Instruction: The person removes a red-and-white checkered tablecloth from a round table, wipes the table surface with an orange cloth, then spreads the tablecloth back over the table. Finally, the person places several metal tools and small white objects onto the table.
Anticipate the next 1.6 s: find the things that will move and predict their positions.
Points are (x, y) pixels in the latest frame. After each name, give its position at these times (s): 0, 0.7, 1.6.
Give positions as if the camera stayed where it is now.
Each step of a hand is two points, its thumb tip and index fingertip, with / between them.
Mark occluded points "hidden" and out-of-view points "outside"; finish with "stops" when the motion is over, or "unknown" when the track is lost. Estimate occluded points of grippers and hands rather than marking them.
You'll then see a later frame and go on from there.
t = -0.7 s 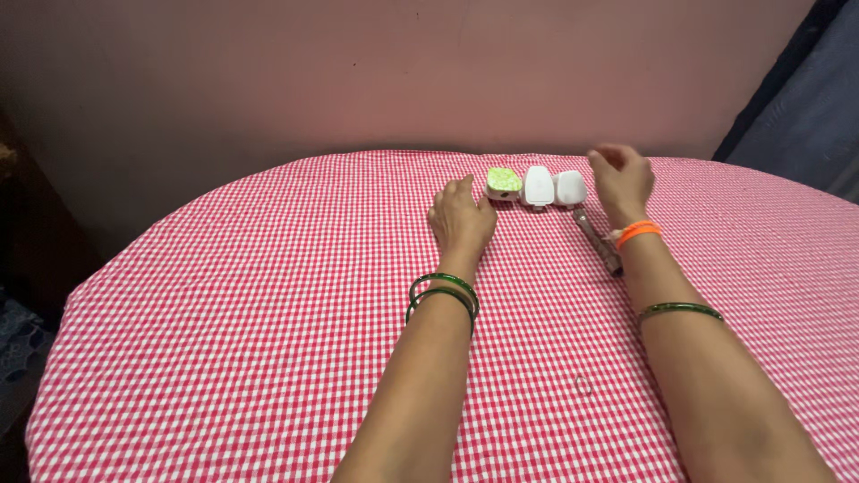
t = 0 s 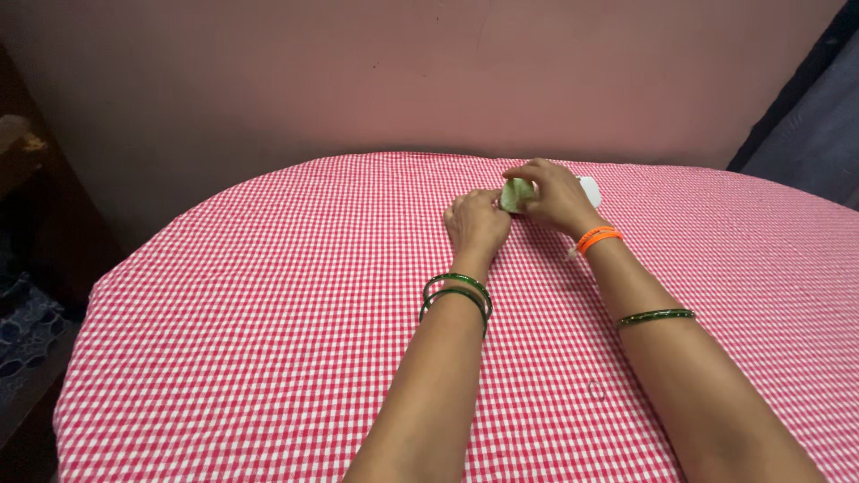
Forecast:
left hand: (499, 206)/(501, 193) (497, 211)/(488, 183) outside
right hand: (521, 204)/(507, 176) (603, 123)/(608, 109) outside

